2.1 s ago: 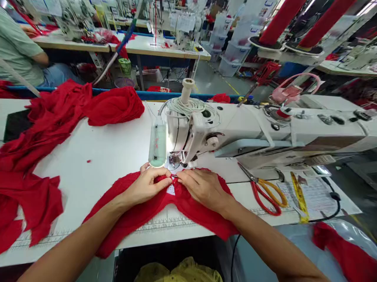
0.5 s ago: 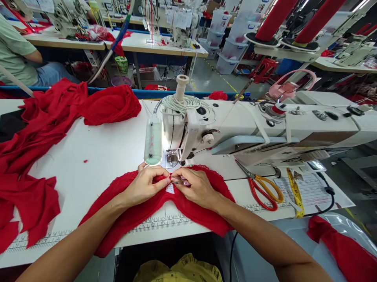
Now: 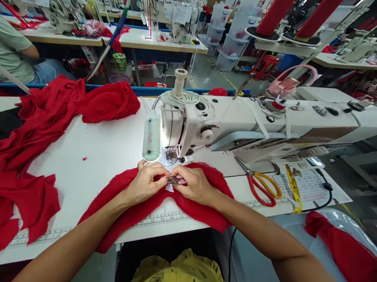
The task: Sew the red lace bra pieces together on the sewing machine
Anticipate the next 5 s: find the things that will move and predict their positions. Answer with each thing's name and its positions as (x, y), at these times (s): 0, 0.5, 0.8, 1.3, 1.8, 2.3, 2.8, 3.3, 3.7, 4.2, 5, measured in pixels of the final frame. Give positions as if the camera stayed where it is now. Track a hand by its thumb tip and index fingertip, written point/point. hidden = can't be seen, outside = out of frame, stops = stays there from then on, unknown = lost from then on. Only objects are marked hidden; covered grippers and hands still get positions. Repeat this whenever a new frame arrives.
pink thread snips: (178, 181) (181, 179) (181, 177) (183, 176) (178, 174) (176, 175) (174, 174) (179, 173) (180, 177) (180, 175) hidden
left hand: (169, 176)/(168, 182) (169, 175)/(170, 181) (171, 176)/(169, 180) (170, 171)/(168, 178) (168, 173)/(165, 178) (168, 173)/(165, 178) (168, 174)/(166, 179) (169, 174)/(167, 179) (169, 175)/(168, 179) (170, 175)/(169, 179) (167, 173)/(169, 173)
right hand: (176, 181)/(173, 179) (178, 180)/(177, 179) (176, 178)/(177, 177) (178, 174)/(173, 167) (179, 178)/(180, 173) (177, 177)/(182, 177) (176, 177)/(181, 176) (176, 177)/(177, 168) (174, 176)/(172, 174) (176, 176)/(175, 177) (182, 184)/(173, 183)

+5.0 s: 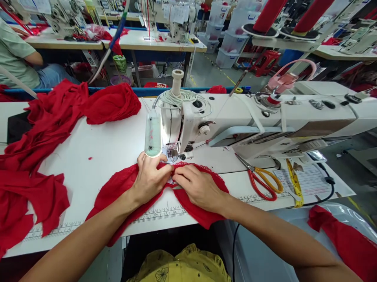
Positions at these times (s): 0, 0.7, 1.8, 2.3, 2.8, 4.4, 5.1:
red lace bra piece: (170, 186) (170, 185) (170, 184) (168, 181) (161, 171) (139, 154) (136, 150)
pink thread snips: hidden hidden (201, 170) (215, 158) stops
left hand: (169, 170)/(171, 170) (164, 179)/(172, 176) (162, 178)/(169, 174) (149, 187)/(151, 169) (141, 165)/(145, 151) (147, 173)/(156, 165) (161, 159)/(164, 160)
right hand: (184, 180)/(175, 179) (186, 184)/(171, 179) (201, 168)/(191, 161) (225, 201)/(212, 189) unknown

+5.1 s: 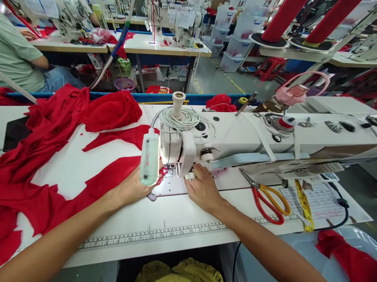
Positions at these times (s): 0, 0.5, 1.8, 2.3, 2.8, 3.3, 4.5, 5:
left hand: (160, 173)/(163, 173) (162, 177)/(163, 174) (154, 182)/(158, 186) (156, 181)/(156, 186) (157, 187)/(165, 174) (159, 184)/(166, 174) (164, 173)/(165, 175) (162, 176)/(165, 176)
right hand: (189, 175)/(183, 178) (191, 175)/(184, 176) (182, 190)/(170, 177) (184, 185)/(173, 176) (182, 178)/(179, 178) (186, 182)/(182, 183) (247, 177)/(242, 178) (211, 165)/(207, 165)

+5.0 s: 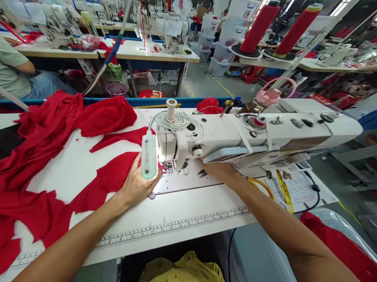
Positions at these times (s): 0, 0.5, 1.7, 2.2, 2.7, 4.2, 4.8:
left hand: (159, 175)/(162, 175) (156, 179)/(161, 179) (155, 182)/(162, 181) unknown
right hand: (204, 162)/(200, 163) (194, 174)/(187, 173) (189, 177)/(174, 172) (187, 179)/(174, 173) (187, 178)/(174, 173) (187, 179)/(180, 183) (185, 180)/(179, 184)

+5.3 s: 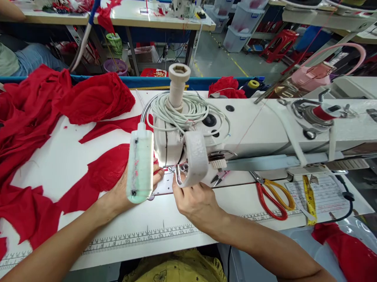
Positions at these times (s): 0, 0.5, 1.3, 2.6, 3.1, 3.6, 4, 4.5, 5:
red lace bra piece: (120, 155) (120, 157) (119, 157) (117, 155) (118, 157) (118, 158) (124, 172) (125, 178) (125, 177)
right hand: (183, 183)/(178, 182) (175, 189)/(173, 185) (187, 188)/(180, 183) (191, 185)/(186, 193) (190, 185)/(184, 193) (196, 182)/(189, 182) (247, 167)/(247, 165) (243, 167)/(243, 165) (234, 164)/(233, 170)

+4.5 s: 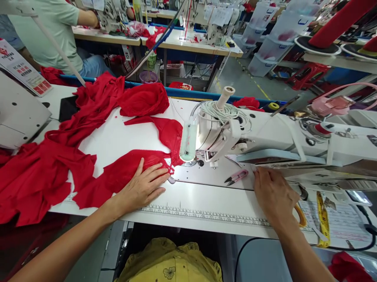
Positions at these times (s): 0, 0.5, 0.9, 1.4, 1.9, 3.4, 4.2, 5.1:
red lace bra piece: (158, 159) (157, 158) (152, 160) (153, 161) (155, 162) (148, 167) (150, 167) (176, 183)
left hand: (162, 187)/(171, 175) (162, 189)/(169, 176) (151, 196)/(159, 180) (153, 186)/(161, 176) (151, 189)/(161, 180) (146, 192)/(154, 182) (149, 192)/(157, 182) (164, 180)/(152, 164)
right hand: (257, 171)/(258, 172) (249, 169)/(247, 175) (238, 158)/(242, 171) (175, 179)/(162, 175) (175, 181)/(164, 179) (159, 185)/(154, 185) (165, 176)/(155, 172) (213, 194)/(207, 196)

